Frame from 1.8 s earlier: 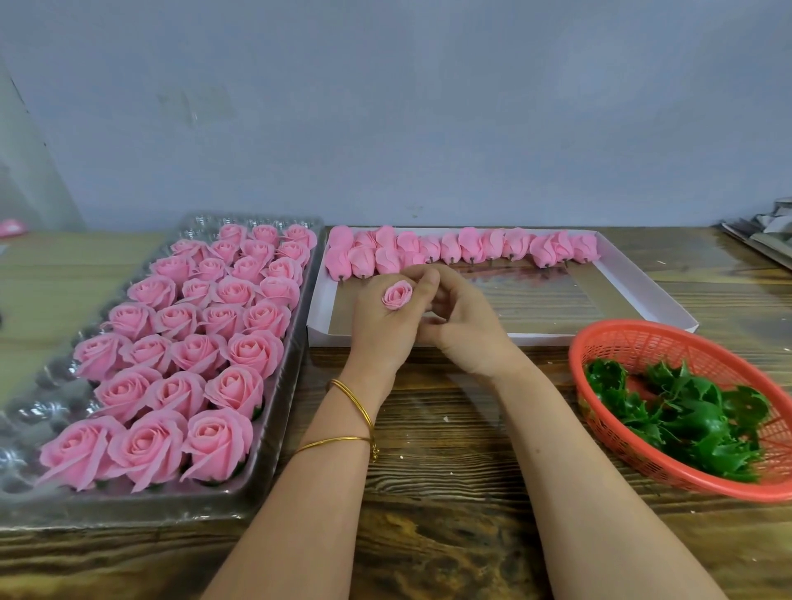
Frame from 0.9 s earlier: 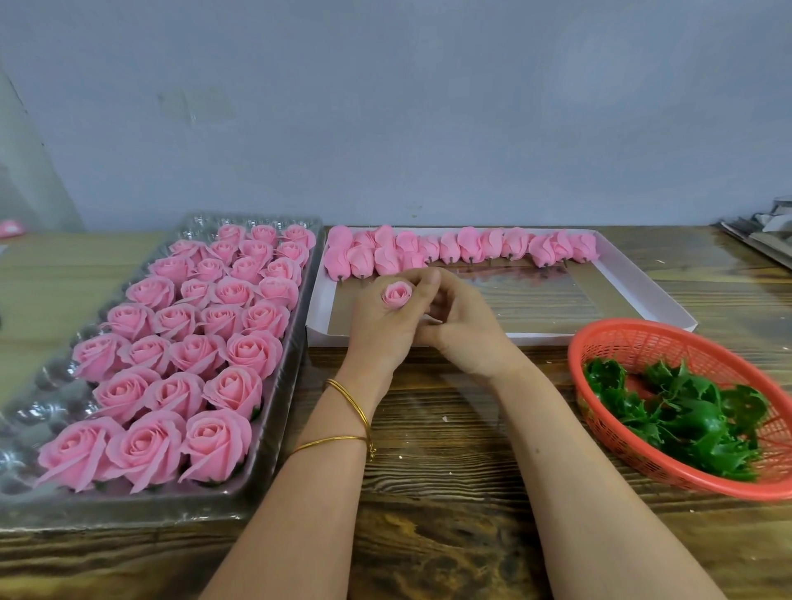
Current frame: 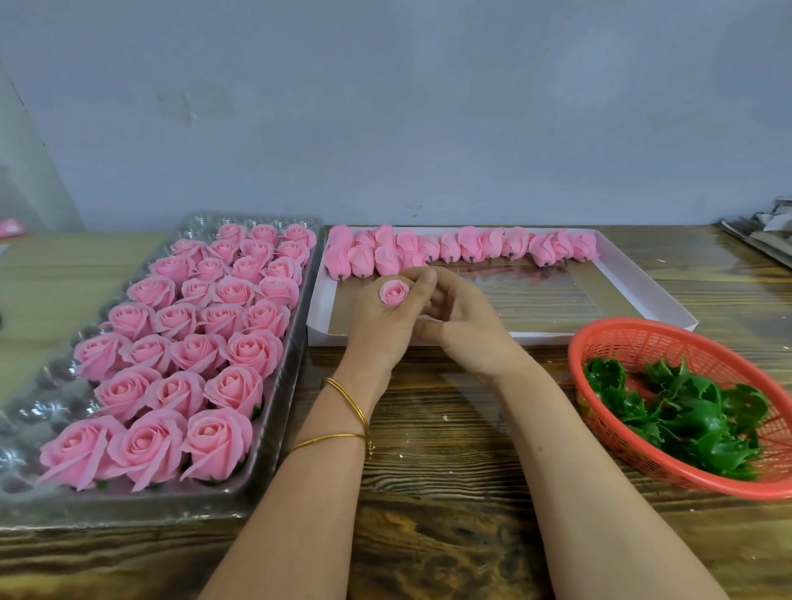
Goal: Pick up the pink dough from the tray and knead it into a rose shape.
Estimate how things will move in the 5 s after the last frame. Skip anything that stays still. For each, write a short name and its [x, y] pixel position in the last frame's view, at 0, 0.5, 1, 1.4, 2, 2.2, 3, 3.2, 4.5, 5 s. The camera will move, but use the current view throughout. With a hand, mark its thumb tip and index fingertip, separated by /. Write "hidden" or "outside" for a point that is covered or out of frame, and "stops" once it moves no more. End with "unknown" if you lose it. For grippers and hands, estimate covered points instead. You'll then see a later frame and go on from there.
left hand: [431, 275]/[435, 291] [419, 260]/[428, 288] [423, 263]/[428, 298] [424, 268]/[431, 283] [422, 268]/[422, 305] [427, 277]/[428, 309] [409, 262]/[414, 300] [398, 258]/[407, 297] [416, 256]/[423, 286] [405, 248]/[418, 296]
right hand: [402, 329]/[396, 281] [391, 332]/[396, 283] [399, 331]/[390, 289] [399, 331]/[398, 285] [415, 288]/[411, 271] [393, 295]/[404, 279] [412, 294]/[398, 289] [404, 332]/[394, 304] [392, 329]/[387, 301] [388, 334]/[390, 299]

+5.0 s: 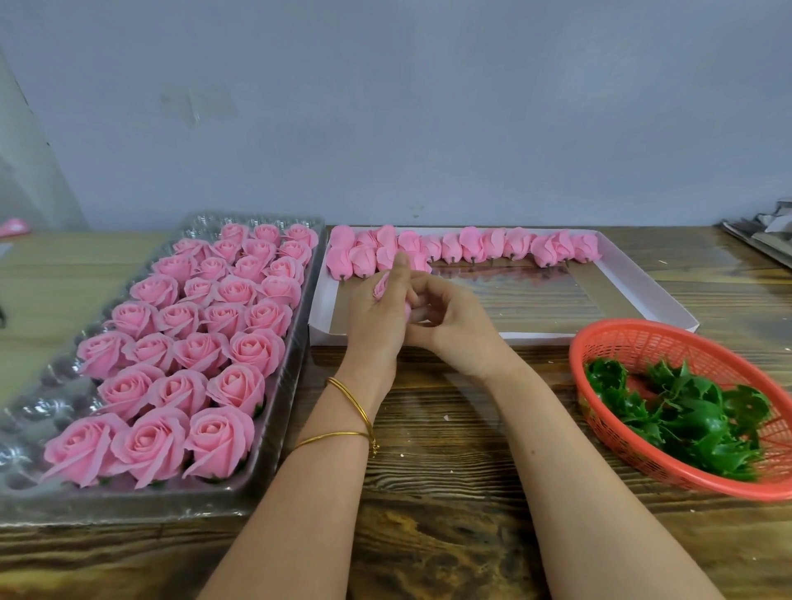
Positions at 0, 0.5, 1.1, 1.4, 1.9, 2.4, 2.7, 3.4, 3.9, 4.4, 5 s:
pink rose bud: [384, 289] [385, 288] [384, 288] [382, 287] [387, 288] [388, 292] [388, 290] [387, 289] [386, 289] [391, 293] [401, 305]
left hand: [406, 249]/[420, 296] [422, 262]/[426, 288] [422, 262]/[421, 281] [416, 257]/[425, 289] [421, 258]/[427, 289] [427, 269]/[428, 298] [417, 256]/[426, 296] [417, 257]/[423, 293] [419, 262]/[431, 284] [417, 265]/[420, 293] [435, 279]/[430, 312]
right hand: [389, 334]/[391, 299] [398, 324]/[384, 298] [400, 325]/[390, 303] [395, 330]/[389, 307] [394, 331]/[392, 298] [400, 327]/[386, 304] [398, 337]/[398, 308] [397, 333]/[391, 309] [400, 324]/[390, 299] [418, 295]/[412, 279] [398, 298]/[409, 281]

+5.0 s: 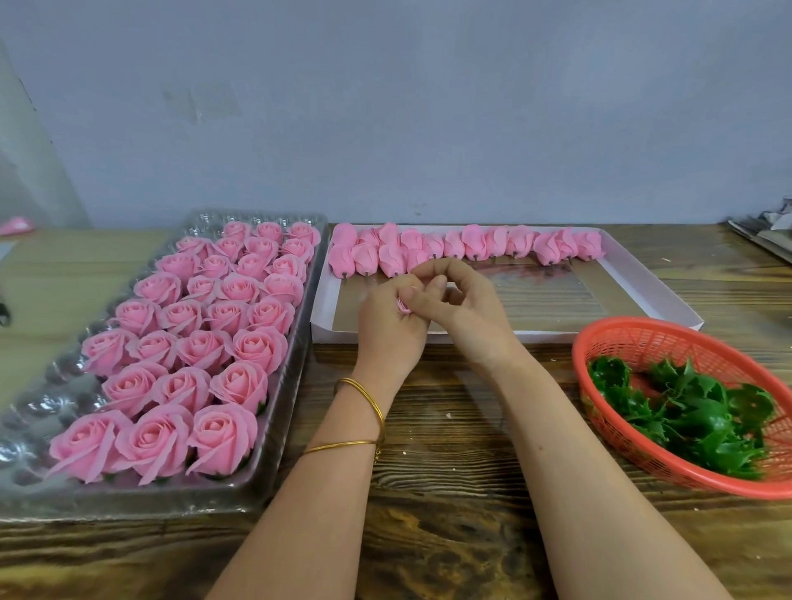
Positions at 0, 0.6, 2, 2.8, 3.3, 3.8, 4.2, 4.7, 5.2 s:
pink rose bud: [403, 303] [392, 292] [392, 287] [390, 285] [389, 283] [389, 284] [399, 290] [405, 298] [406, 294]
left hand: [437, 277]/[433, 310] [414, 264]/[416, 303] [423, 247]/[428, 300] [420, 251]/[424, 288] [421, 258]/[437, 281] [424, 258]/[435, 280] [419, 270]/[425, 298] [436, 270]/[447, 290] [424, 275]/[426, 312]
right hand: [401, 296]/[412, 279] [421, 287]/[412, 286] [395, 332]/[391, 297] [396, 333]/[402, 303] [396, 332]/[392, 300] [399, 325]/[387, 296] [419, 280]/[419, 281] [405, 294]/[412, 287] [419, 280]/[425, 283]

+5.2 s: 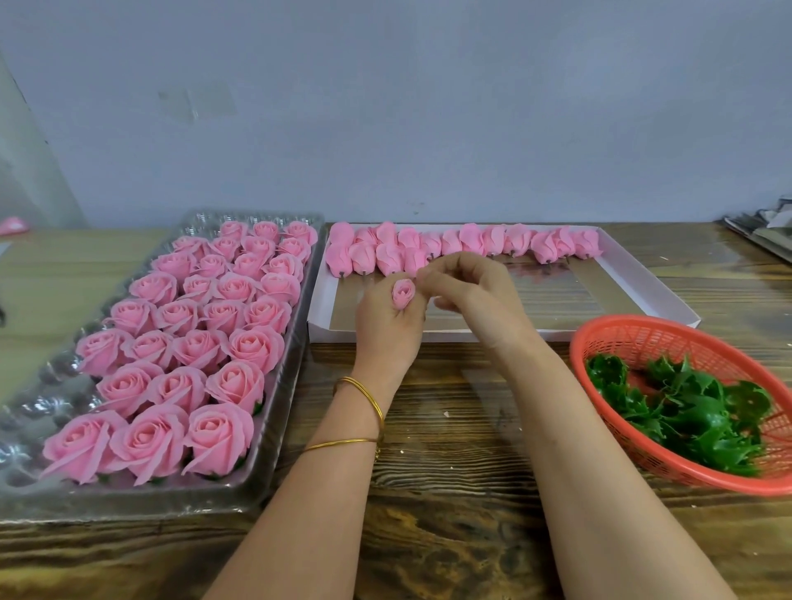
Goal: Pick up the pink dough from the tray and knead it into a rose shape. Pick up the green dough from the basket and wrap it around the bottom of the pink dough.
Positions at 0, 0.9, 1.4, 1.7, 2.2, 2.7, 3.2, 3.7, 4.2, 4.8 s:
pink rose bud: [403, 293] [392, 291] [394, 290] [394, 290] [394, 290] [394, 291] [393, 290] [381, 286] stops
green rose calyx: hidden hidden hidden hidden hidden hidden [549, 282] [445, 286] [427, 290] [409, 306]
left hand: [421, 273]/[423, 310] [412, 260]/[410, 305] [413, 259]/[409, 305] [413, 261]/[408, 307] [412, 260]/[407, 306] [413, 261]/[410, 305] [413, 260]/[408, 304] [400, 257]/[417, 297] [374, 247]/[403, 280] [375, 245]/[399, 284]
right hand: [417, 279]/[422, 282] [609, 328]/[613, 331] [594, 367]/[588, 355] [594, 365]/[583, 351] [591, 362]/[583, 348] [561, 341]/[594, 353] [532, 262]/[515, 263] [441, 273]/[430, 266] [430, 284]/[421, 267] [406, 317]/[404, 292]

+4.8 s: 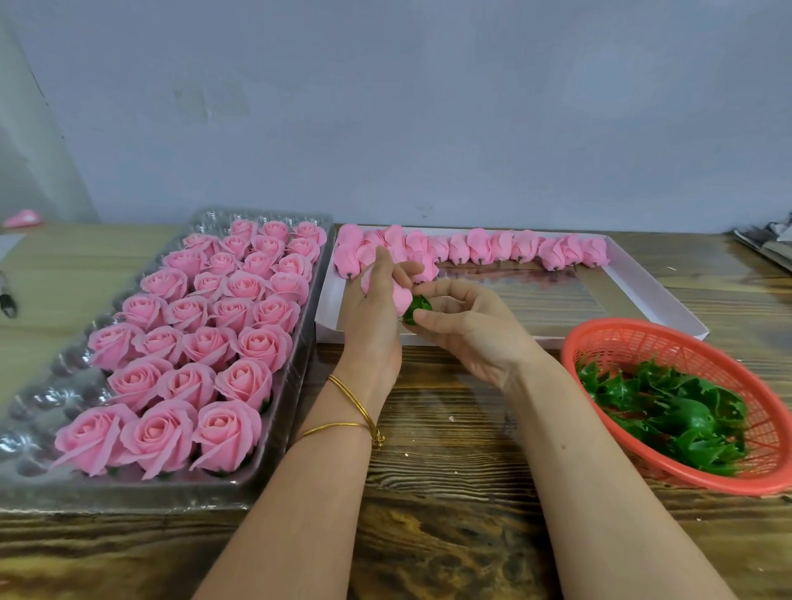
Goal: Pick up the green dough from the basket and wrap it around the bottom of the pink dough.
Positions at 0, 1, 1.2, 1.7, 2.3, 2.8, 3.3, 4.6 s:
left hand: [385, 248]/[408, 288] [390, 246]/[414, 288] [389, 247]/[413, 289] [386, 247]/[412, 286] [388, 249]/[413, 285] [395, 247]/[429, 273] [393, 249]/[419, 289] [403, 250]/[420, 294]

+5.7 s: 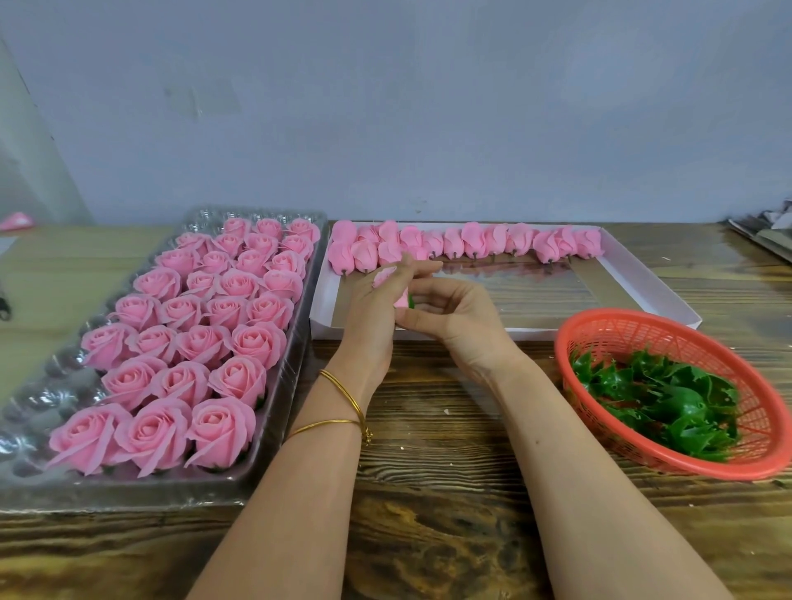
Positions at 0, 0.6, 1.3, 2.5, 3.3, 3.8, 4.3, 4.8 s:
pink rose bud: [391, 286] [403, 271] [395, 278] [419, 296] [415, 293] [422, 301] [420, 312] [427, 300]
left hand: [411, 252]/[440, 266] [437, 272]/[417, 267] [438, 274]/[436, 276] [449, 291]/[450, 293] [429, 293]/[435, 312] [453, 303]/[461, 299] [431, 303]/[436, 308] [430, 295]/[442, 307]
right hand: [395, 319]/[395, 293] [398, 305]/[400, 280] [399, 318]/[423, 279] [423, 268]/[413, 268] [385, 294]/[379, 272] [443, 246]/[406, 269] [413, 269]/[410, 313] [389, 290]/[382, 291]

